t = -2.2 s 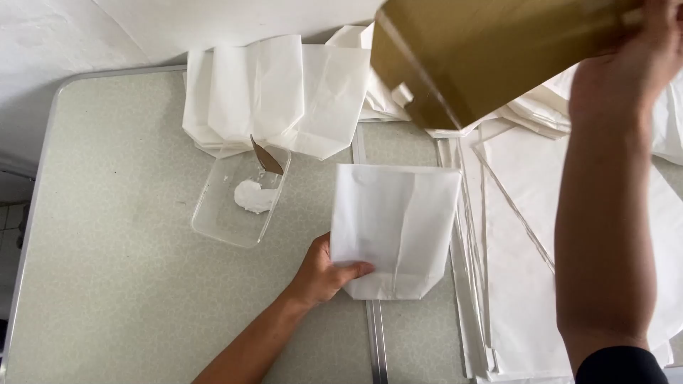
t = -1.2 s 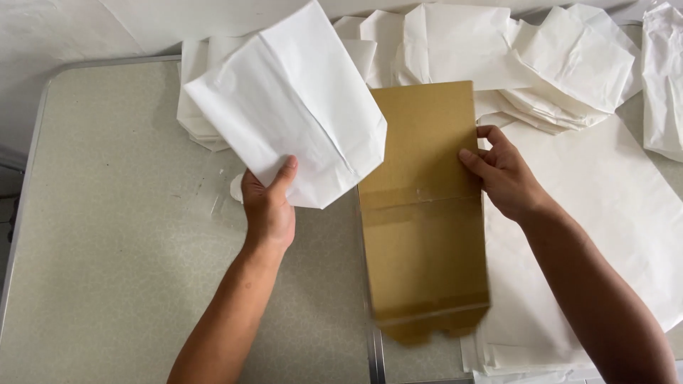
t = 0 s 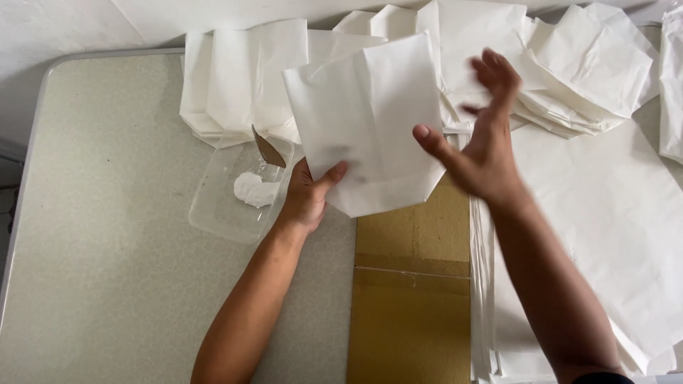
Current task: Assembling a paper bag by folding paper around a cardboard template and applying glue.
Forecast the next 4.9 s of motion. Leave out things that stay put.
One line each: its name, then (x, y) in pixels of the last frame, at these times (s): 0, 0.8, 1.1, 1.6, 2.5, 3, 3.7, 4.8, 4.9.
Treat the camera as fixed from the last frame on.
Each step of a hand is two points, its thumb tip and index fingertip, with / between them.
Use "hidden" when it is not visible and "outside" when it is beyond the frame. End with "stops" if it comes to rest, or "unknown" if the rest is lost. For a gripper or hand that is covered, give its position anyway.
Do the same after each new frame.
white paper bag: (368, 123) (421, 100) (385, 82) (393, 102) (363, 105) (394, 124) (395, 125) (399, 150) (396, 157)
left hand: (343, 164)/(346, 147) (353, 165)/(348, 161) (347, 160)/(344, 160) (378, 183)/(368, 181) (375, 187)/(362, 170) (379, 204)/(367, 188) (366, 209)/(369, 203) (356, 204)/(355, 198) (361, 209)/(353, 195)
right hand: (420, 129)/(488, 55) (458, 121)/(461, 94) (418, 179)/(406, 150) (423, 191)/(409, 146) (405, 174)/(412, 131) (386, 196)/(397, 196) (405, 192)/(404, 197) (439, 172)/(438, 176) (432, 174)/(435, 177)

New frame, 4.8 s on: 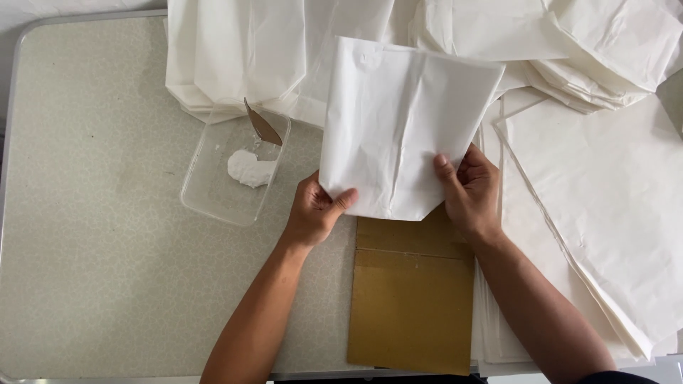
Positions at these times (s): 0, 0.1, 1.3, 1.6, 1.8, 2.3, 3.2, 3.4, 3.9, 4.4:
white paper bag: (403, 130) (401, 138) (513, 2) (498, 9) (476, 33) stops
white paper sheet: (603, 208) (603, 208) (603, 208) (603, 208) (603, 208) (603, 208) outside outside (665, 235) (500, 243)
left hand: (356, 188)/(356, 181) (362, 194)/(353, 178) (386, 218)/(369, 223) (396, 213)/(391, 189) (388, 202)/(382, 194) (384, 203)/(369, 212) (494, 236)/(498, 216) (500, 225)/(497, 216) (416, 143)/(444, 171) (390, 187)/(390, 171)
right hand: (445, 153)/(444, 158) (438, 156)/(441, 159) (501, 39)/(502, 47) (489, 44)/(485, 63) (476, 50)/(458, 60) (483, 144)/(488, 127) (531, 167)/(536, 145) (547, 161)/(555, 144) (495, 177)/(490, 177) (376, 271)/(365, 276)

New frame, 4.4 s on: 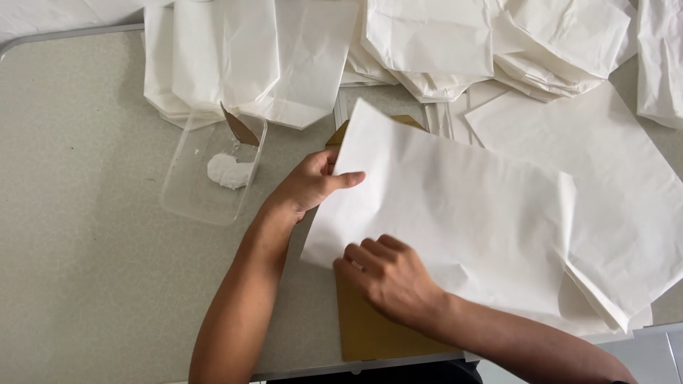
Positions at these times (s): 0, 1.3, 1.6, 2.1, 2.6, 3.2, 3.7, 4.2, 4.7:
brown cardboard template: (384, 325) (394, 292) (385, 203) (373, 133) (375, 142) (375, 142) (404, 105) (440, 124) (483, 146)
white paper sheet: (459, 213) (390, 209) (388, 198) (392, 220) (378, 237) (385, 251) (379, 248) stops
left hand: (364, 177)/(365, 163) (305, 226)/(299, 184) (309, 203)/(282, 142) (315, 214)/(325, 165) (357, 270)/(355, 230) (371, 288)/(361, 241) (370, 284)/(363, 235) (370, 263)/(358, 217) (370, 261)/(353, 213)
right hand: (356, 260)/(344, 265) (400, 133)/(401, 123) (397, 92)/(398, 85) (385, 102)/(385, 76) (393, 247)/(391, 196) (405, 157)/(437, 116) (464, 72)/(490, 33) unknown

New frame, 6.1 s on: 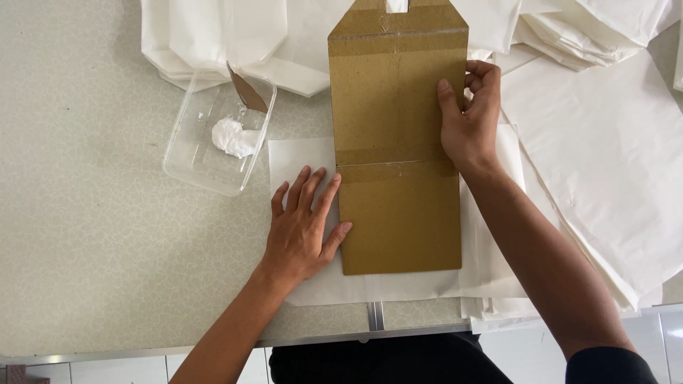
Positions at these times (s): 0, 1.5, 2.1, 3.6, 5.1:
brown cardboard template: (398, 149) (391, 162) (389, 159) stops
white paper sheet: (395, 235) (397, 287) stops
left hand: (349, 222)/(337, 176) (353, 242)/(337, 189) (376, 286)/(362, 193) (344, 201)/(325, 170) (348, 206)/(328, 170)
right hand: (447, 83)/(462, 69) (439, 99)/(451, 68) (451, 159)/(448, 138) (436, 190)/(454, 163) (438, 201)/(459, 166)

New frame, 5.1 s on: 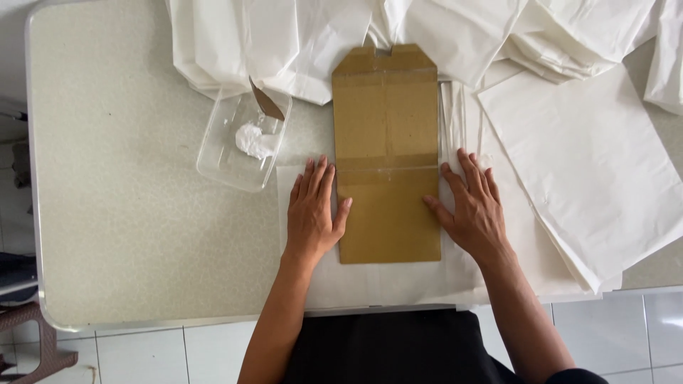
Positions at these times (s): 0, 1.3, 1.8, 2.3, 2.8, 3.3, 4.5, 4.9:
left hand: (349, 200)/(332, 169) (372, 251)/(343, 170) (348, 204)/(329, 169) (346, 202)/(327, 169) (393, 221)/(392, 186) (394, 220)/(393, 183) (387, 219)/(390, 183) (387, 217)/(391, 182)
right hand: (425, 197)/(444, 167) (424, 189)/(441, 157) (428, 186)/(442, 167) (430, 183)/(443, 169) (472, 182)/(506, 154) (423, 222)/(422, 200) (419, 132)/(437, 106) (419, 118)/(433, 98)

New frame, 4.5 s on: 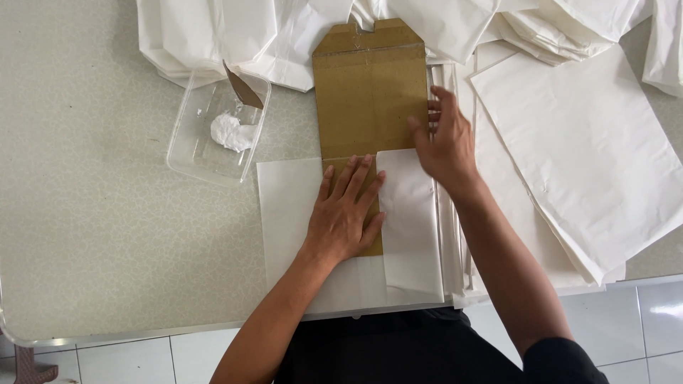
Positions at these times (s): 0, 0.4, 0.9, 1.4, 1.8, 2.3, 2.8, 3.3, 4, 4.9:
small cardboard glue spreader: (243, 89) (243, 89) (243, 89) (243, 89) (243, 89) (243, 89) (243, 89) (243, 89) (231, 114) (226, 118)
left hand: (381, 215)/(384, 176) (382, 213)/(384, 175) (381, 212)/(384, 174) (382, 213)/(383, 175) (383, 213)/(383, 177) (385, 216)/(380, 173) (382, 216)/(380, 173) (380, 215)/(376, 175) (364, 185)/(356, 188) (359, 182)/(358, 172)
right hand: (413, 120)/(431, 91) (413, 105)/(426, 84) (411, 106)/(430, 82) (410, 114)/(431, 84) (383, 172)/(384, 166) (386, 187)/(382, 164) (388, 179)/(385, 164) (271, 118)/(269, 92) (237, 115)/(229, 113) (229, 109)/(217, 107)

